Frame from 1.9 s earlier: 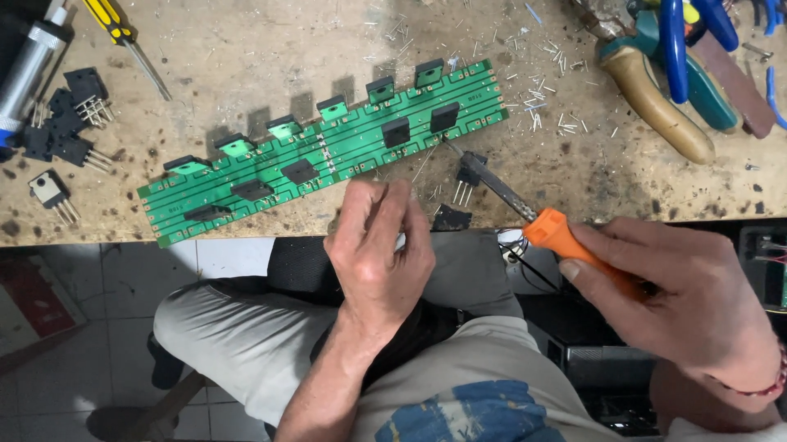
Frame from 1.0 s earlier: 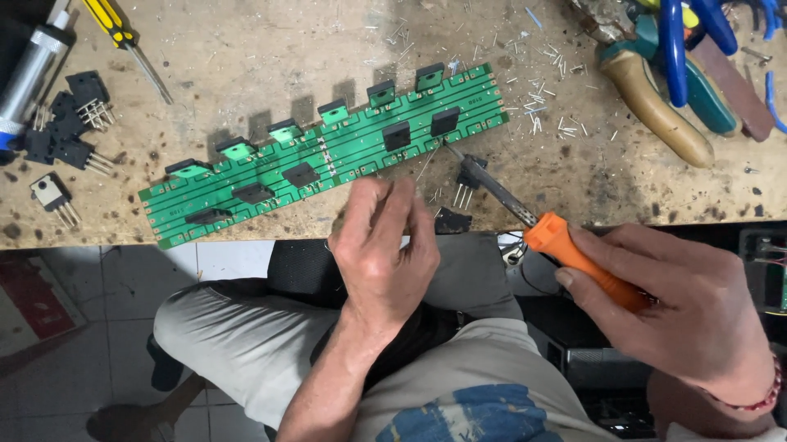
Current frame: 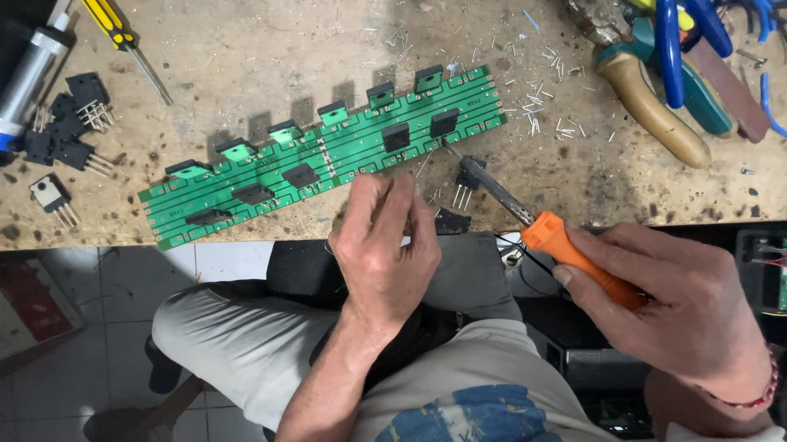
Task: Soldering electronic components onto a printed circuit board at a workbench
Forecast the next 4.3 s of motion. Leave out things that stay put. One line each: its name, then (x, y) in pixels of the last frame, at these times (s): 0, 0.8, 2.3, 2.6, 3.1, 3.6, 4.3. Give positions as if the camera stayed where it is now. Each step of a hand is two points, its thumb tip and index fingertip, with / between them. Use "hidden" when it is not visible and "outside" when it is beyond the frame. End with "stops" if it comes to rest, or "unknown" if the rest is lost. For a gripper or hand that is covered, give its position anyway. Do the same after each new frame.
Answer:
thin solder wire: (416, 178) (420, 171) (422, 171) (423, 169) stops
left hand: (399, 189)/(412, 182) (403, 183)/(418, 177) (410, 181)/(421, 176) (406, 178)/(420, 169) stops
right hand: (569, 278)/(571, 233) (568, 276)/(569, 232) (572, 282)/(577, 242) (567, 282)/(574, 238) (571, 277)/(575, 230) (584, 277)/(588, 232) (572, 275)/(576, 233)

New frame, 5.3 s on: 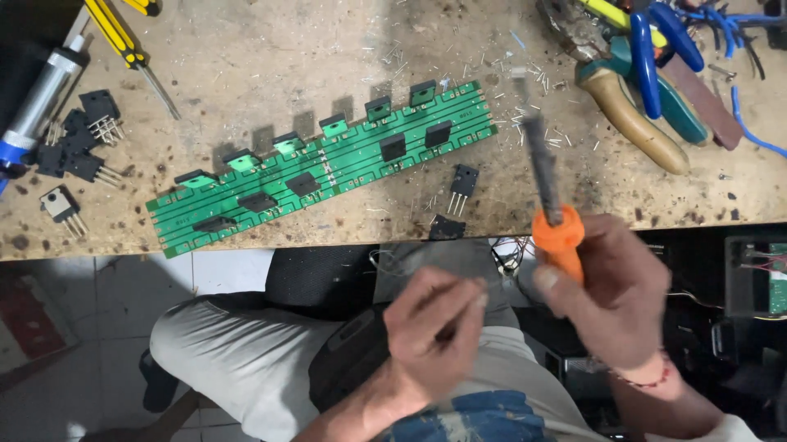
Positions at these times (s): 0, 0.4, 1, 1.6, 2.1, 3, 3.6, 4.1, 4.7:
orange-handled soldering iron: (558, 231) (548, 234) (438, 253) (387, 293) (359, 294) (411, 264) (409, 262) (395, 282) (368, 297)
thin solder wire: (486, 287) (477, 299) (287, 308) (211, 314) (192, 310) (155, 223) (164, 219) (160, 311) (203, 338)
left hand: (478, 291)/(480, 285) (464, 310)/(469, 296) (281, 324)/(287, 334) (204, 326)/(201, 318) (187, 322)/(181, 313) (202, 230)/(176, 291) (212, 231)/(190, 268) (142, 316)/(142, 271) (186, 348)/(205, 331)
right hand: (540, 271)/(550, 238) (495, 277)/(508, 255) (453, 285)/(444, 282) (413, 323)/(406, 285) (384, 322)/(375, 288) (429, 293)/(427, 262) (428, 292)/(427, 263) (415, 320)/(411, 279) (391, 334)/(391, 293)

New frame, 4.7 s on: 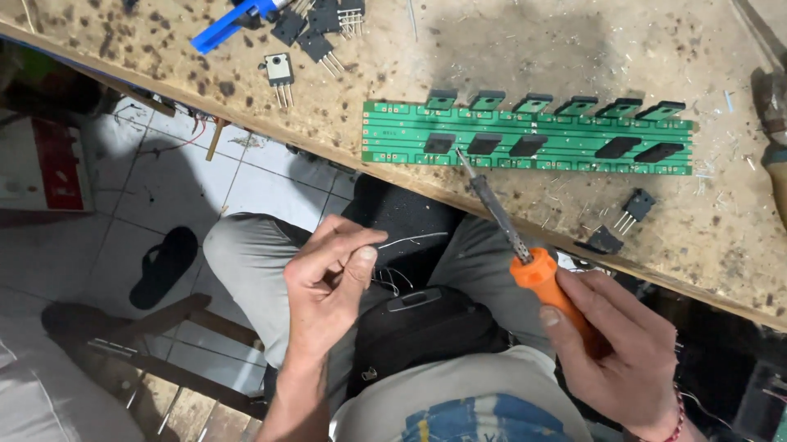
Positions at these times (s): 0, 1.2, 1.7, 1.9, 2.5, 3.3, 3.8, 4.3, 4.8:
orange-handled soldering iron: (535, 270) (513, 263) (510, 262) (510, 262) (517, 261) stops
thin solder wire: (386, 244) (378, 192) (379, 189) (382, 187) (386, 186) (390, 185) (390, 182) (392, 182) (399, 178)
left hand: (371, 247)/(386, 238) (364, 198)/(370, 187) (367, 194)/(373, 184) (371, 193)/(376, 183) (375, 190)/(380, 182) (377, 189)/(383, 178) (378, 186)/(384, 179) (379, 186)/(385, 177) (385, 182)/(391, 175)
right hand: (551, 312)/(563, 275) (527, 299)/(533, 269) (527, 303)/(527, 266) (528, 306)/(530, 269) (546, 306)/(538, 260) (548, 311)/(538, 266) stops

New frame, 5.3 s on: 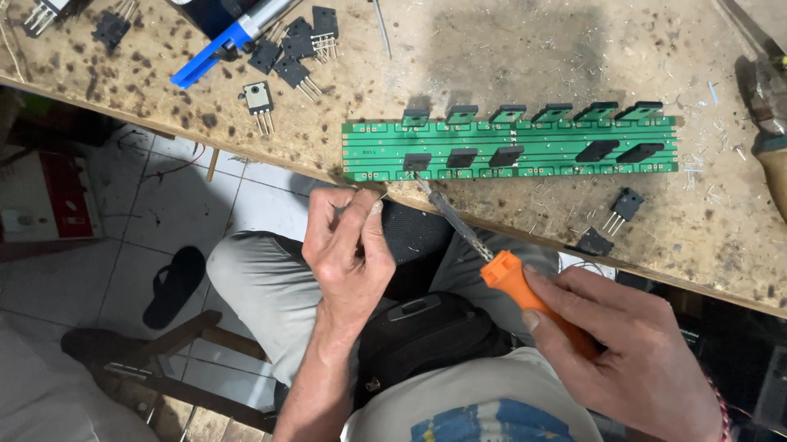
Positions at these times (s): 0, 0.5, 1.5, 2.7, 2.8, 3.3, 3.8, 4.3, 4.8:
orange-handled soldering iron: (503, 273) (504, 272) (509, 276) (503, 271) (503, 270) (502, 272) (502, 272) (533, 289) (701, 236)
thin solder wire: (382, 196) (386, 197) (386, 198) (389, 192) (389, 190) (391, 190) (394, 189) (380, 203) (452, 268)
left hand: (371, 202)/(375, 193) (376, 202)/(379, 192) (374, 204)/(379, 194) (378, 195)/(381, 186) (378, 195)/(382, 186) (381, 194)/(384, 185) (382, 192)/(387, 185) (367, 208)/(374, 194) (446, 268)/(453, 277)
right hand: (536, 320)/(528, 279) (536, 320)/(529, 277) (544, 326)/(541, 280) (536, 316)/(529, 276) (536, 316)/(529, 275) (535, 319)/(531, 273) (534, 320)/(532, 273) (564, 330)/(559, 287) (714, 305)/(715, 258)

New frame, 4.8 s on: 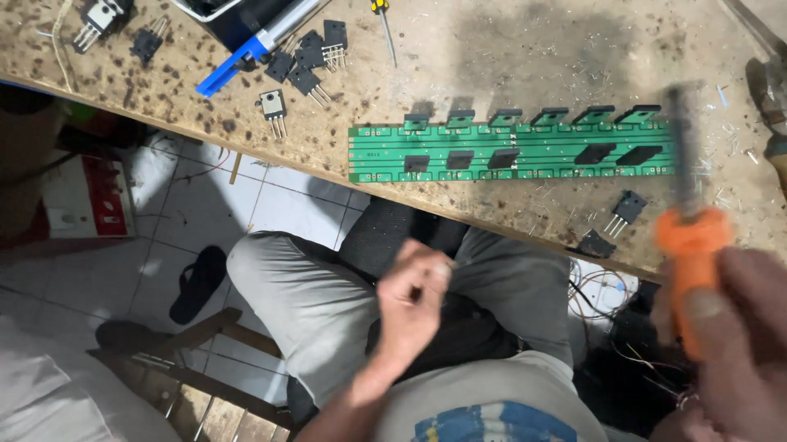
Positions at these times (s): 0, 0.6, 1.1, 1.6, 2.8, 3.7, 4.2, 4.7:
orange-handled soldering iron: (692, 236) outside outside (786, 203) (732, 150) stops
thin solder wire: (451, 265) (552, 357) (608, 412) (549, 396) hidden (473, 259) (436, 256) (437, 254)
black three-legged transistor: (627, 209) (627, 209) (627, 209) (627, 209) (627, 209) (647, 224) (565, 161) (562, 168)
left hand: (445, 265)/(452, 274) (545, 356)/(550, 356) (604, 419)/(588, 416) (539, 400)/(538, 400) (539, 317)/(562, 317) (461, 259)/(466, 265) (429, 258)/(435, 261) (429, 258)/(434, 257)
right hand: (704, 303)/(708, 258) outside outside outside (568, 389)/(526, 351) (624, 228)/(662, 205) (565, 167)/(567, 157) (565, 156)/(568, 150)

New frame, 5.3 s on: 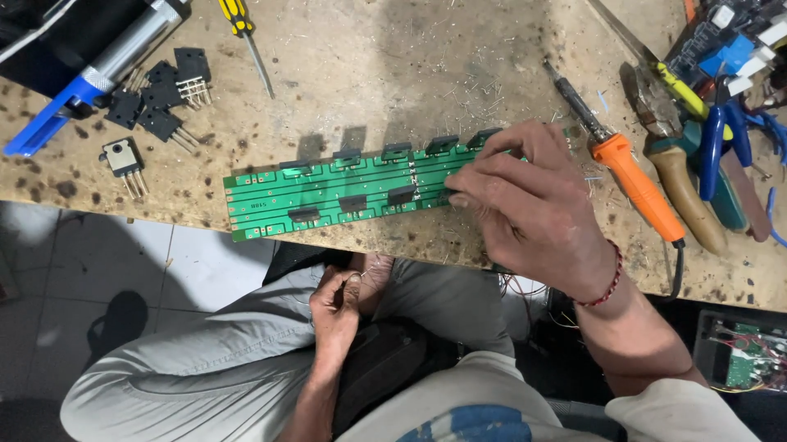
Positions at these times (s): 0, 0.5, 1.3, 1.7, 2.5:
right hand: (472, 178)/(452, 180) (475, 176)/(451, 177) (451, 188)/(453, 175) (452, 185)/(456, 176) (489, 165)/(454, 182)

